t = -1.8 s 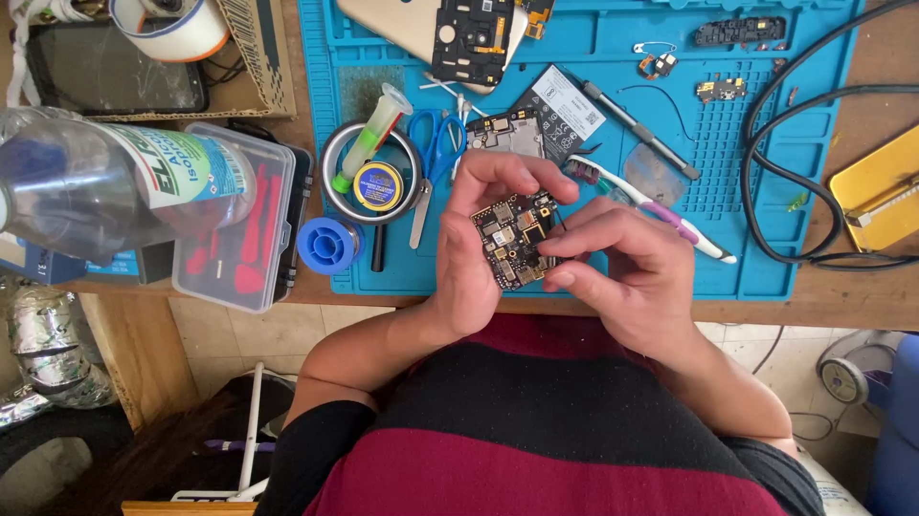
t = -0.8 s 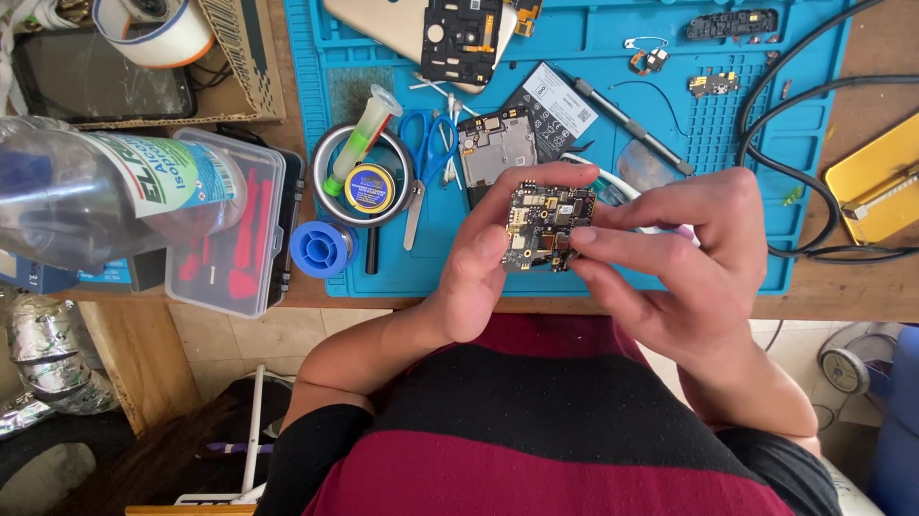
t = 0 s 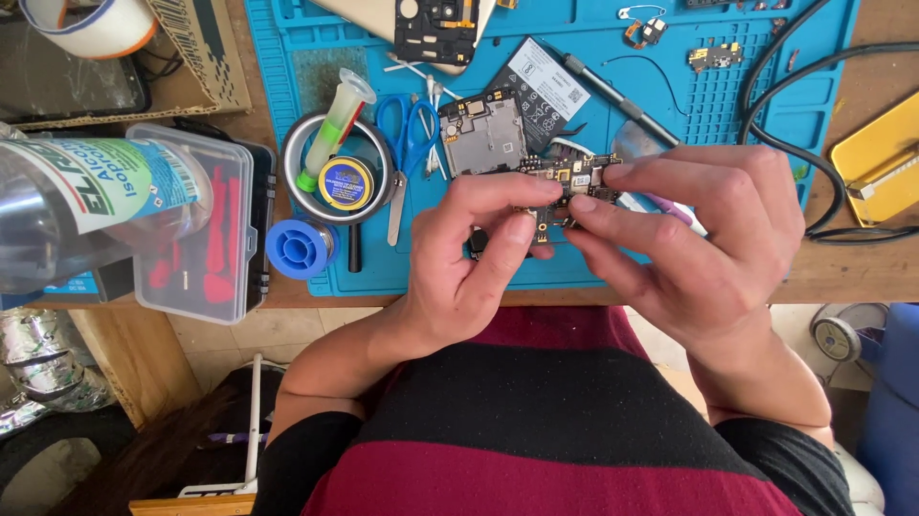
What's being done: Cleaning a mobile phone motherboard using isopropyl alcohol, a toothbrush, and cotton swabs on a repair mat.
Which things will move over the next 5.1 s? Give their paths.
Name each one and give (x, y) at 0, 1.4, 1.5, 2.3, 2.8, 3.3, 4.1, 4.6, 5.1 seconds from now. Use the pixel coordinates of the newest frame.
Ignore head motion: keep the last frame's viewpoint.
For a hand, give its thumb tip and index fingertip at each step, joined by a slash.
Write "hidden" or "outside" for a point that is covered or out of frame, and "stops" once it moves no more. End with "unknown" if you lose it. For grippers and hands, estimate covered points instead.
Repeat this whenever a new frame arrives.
phone motherboard: (574, 192) (566, 186) (567, 182) (572, 181) (568, 193) (574, 204) (571, 229) (581, 243) (582, 252)
left hand: (524, 223)/(542, 189) (536, 222)/(522, 128) (534, 214)/(532, 120) (543, 212)/(549, 132) (552, 226)/(544, 139) (556, 232)/(549, 151) (558, 249)/(549, 172) (563, 257)/(561, 187) (560, 255)/(565, 193)
right hand: (572, 228)/(585, 207) (573, 236)/(588, 198) (574, 223)/(587, 198) (574, 206)/(582, 201) (567, 213)/(578, 210) (570, 232)/(579, 220) (606, 286)/(637, 224) (604, 268)/(621, 219) (601, 272)/(620, 236)

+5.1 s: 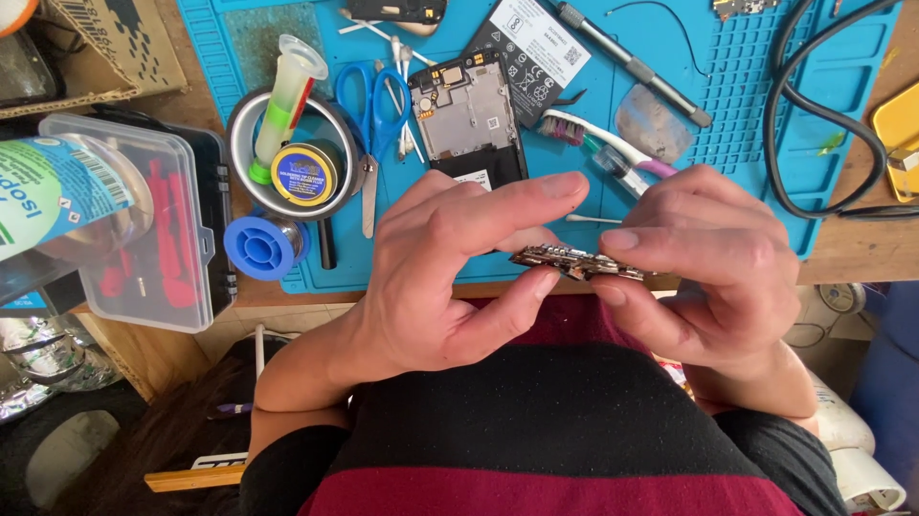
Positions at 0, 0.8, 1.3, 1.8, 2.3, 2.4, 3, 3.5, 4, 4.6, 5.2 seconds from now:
phone motherboard: (580, 262) (588, 267) (589, 279) (587, 281) (599, 277) (598, 268) (617, 249) (589, 238) (575, 255) (577, 267) (571, 266)
left hand: (556, 265)/(560, 198) (560, 270)/(560, 199) (566, 274)/(562, 222) (571, 277)/(561, 224) (562, 279)/(571, 225) (560, 271)/(564, 216) (577, 283)/(591, 227) (581, 287)/(565, 207) (548, 268)/(549, 201) (550, 270)/(556, 215) (544, 270)/(551, 215)
right hand: (603, 281)/(625, 241) (567, 291)/(613, 240) (599, 290)/(615, 265) (600, 293)/(615, 266) (565, 293)/(603, 250) (586, 301)/(611, 236) (605, 281)/(627, 224) (592, 273)/(619, 246) (571, 292)/(616, 268) (566, 303)/(600, 285) (573, 294)/(651, 307)

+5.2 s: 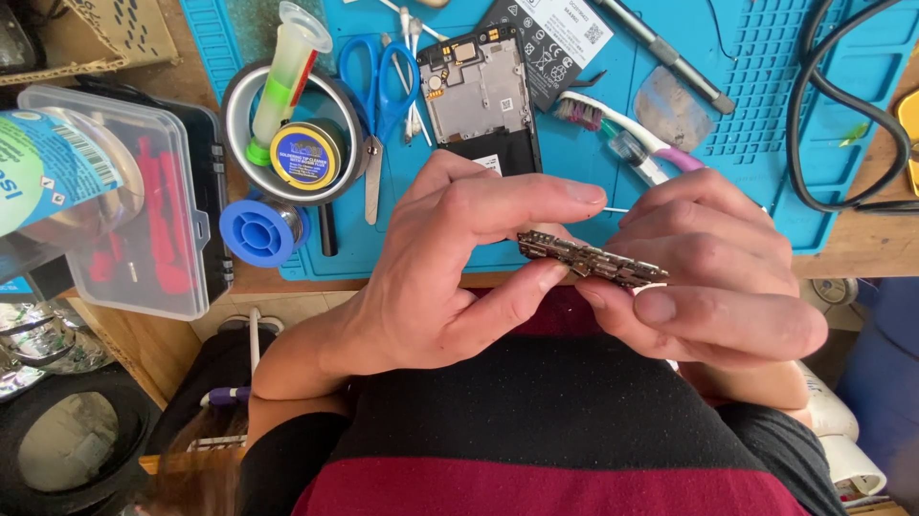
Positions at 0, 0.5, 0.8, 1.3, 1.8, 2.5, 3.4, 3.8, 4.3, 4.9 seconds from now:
phone motherboard: (592, 259) (575, 217) (576, 224) (574, 215) (576, 258) (554, 262) (542, 256) (543, 274) stops
white cotton swab: (616, 209) (616, 209) (616, 209) (616, 209) (616, 209) (616, 209) (669, 213) (782, 217) (770, 230) (883, 249)
left hand: (561, 263)/(573, 205) (558, 261)/(556, 187) (560, 263)/(561, 198) (546, 271)/(529, 172) (539, 354)/(580, 223) (566, 346)/(553, 190) (558, 338)/(534, 182) (556, 358)/(541, 201) stops
right hand: (590, 289)/(677, 305) (602, 258)/(679, 184) (588, 254)/(652, 176) (619, 259)/(660, 163) (663, 245)/(704, 178) (705, 226)/(755, 157) (708, 242)/(724, 213) (745, 251)/(857, 172) (853, 251)/(842, 219) outside/(843, 294)

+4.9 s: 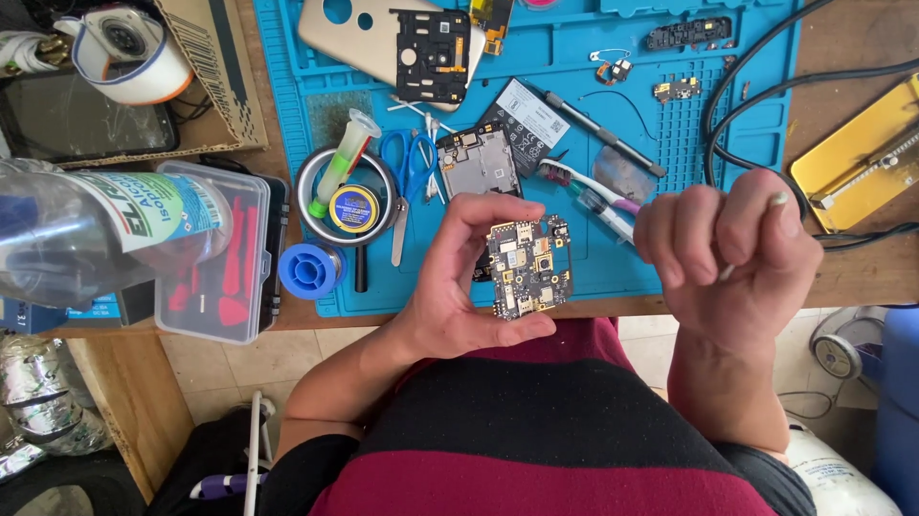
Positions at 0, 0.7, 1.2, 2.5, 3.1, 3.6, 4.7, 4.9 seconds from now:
phone motherboard: (530, 267) (527, 271) (531, 283) (536, 288) (539, 291) (540, 292) (540, 301) (540, 300)
white cotton swab: (755, 232) (635, 280) (627, 272) (581, 294) (586, 295) (585, 294) (584, 305) (583, 305)
left hand: (545, 328)/(524, 214) (539, 337)/(523, 220) (545, 352)/(528, 232) (546, 360)/(535, 236) (548, 364)/(536, 239) (550, 363)/(538, 238) (550, 373)/(542, 246) (548, 371)/(540, 247)
right hand: (777, 209)/(733, 260) (639, 288)/(624, 269) (617, 283)/(611, 267) (594, 297)/(605, 284) (599, 300)/(605, 286) (597, 300)/(604, 283) (594, 307)/(607, 295) (594, 306)/(608, 294)

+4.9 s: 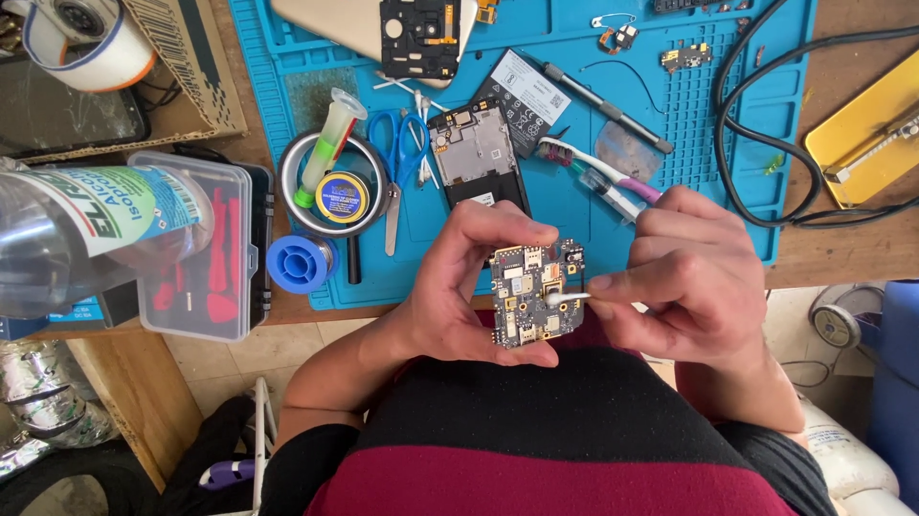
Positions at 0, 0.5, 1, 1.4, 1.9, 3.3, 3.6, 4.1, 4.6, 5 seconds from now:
phone motherboard: (537, 292) (533, 291) (531, 289) (539, 283) (556, 280) (531, 278) (525, 315) (532, 305) (579, 287) (575, 268)
white cotton swab: (583, 297) (625, 280) (608, 216) (597, 248) stops
left hand: (548, 367)/(537, 237) (545, 363)/(528, 235) (547, 360)/(522, 234) (551, 355)/(533, 226) (561, 347)/(521, 222) (470, 303)/(592, 295) (459, 314)/(575, 257) (478, 321)/(573, 256) (517, 347)/(541, 233) (527, 312)/(520, 229)
right hand: (595, 296)/(609, 284) (633, 280)/(650, 261) (594, 238)/(634, 209) (567, 335)/(577, 214) (572, 331)/(594, 220) (539, 338)/(592, 228) (547, 367)/(566, 258) (541, 343)/(590, 246) (562, 336)/(607, 264) (567, 328)/(606, 208)

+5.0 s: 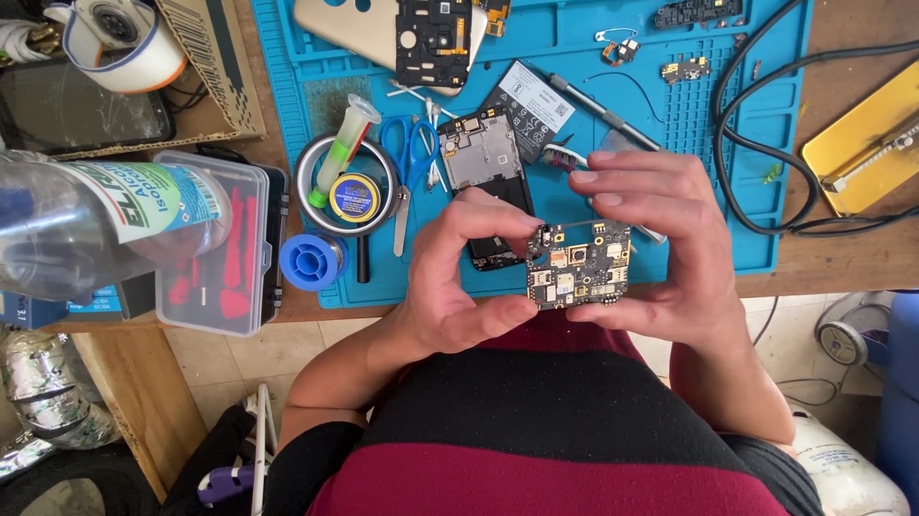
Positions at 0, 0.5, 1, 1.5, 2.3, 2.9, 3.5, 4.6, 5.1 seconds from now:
phone motherboard: (577, 264) (552, 267) (563, 264) (526, 255) (519, 252) (527, 267) (525, 271) (544, 260) (544, 267)
clear syringe with green needle hub: (650, 232) (640, 225) (633, 220) (627, 216) (714, 225) (661, 320) (644, 315) (613, 257) (613, 257)
purple and white toothbrush: (582, 161) (582, 161) (582, 161) (582, 161) (582, 161) (582, 161) (582, 161) (651, 185) (647, 292)
left hand: (531, 304)/(525, 226) (564, 289)/(536, 228) (581, 329)/(553, 207) (512, 323)/(534, 166) (518, 321)/(514, 191) (537, 334)/(520, 214) (529, 344)/(519, 218) (555, 330)/(525, 209) (553, 342)/(525, 219)
right hand: (568, 322)/(607, 207) (552, 299)/(577, 236) (557, 294)/(553, 260) (622, 239)/(657, 224) (721, 245)/(775, 231) (713, 358)/(744, 311) (690, 348)/(722, 308) (658, 194)/(685, 182) (701, 302)/(670, 279)

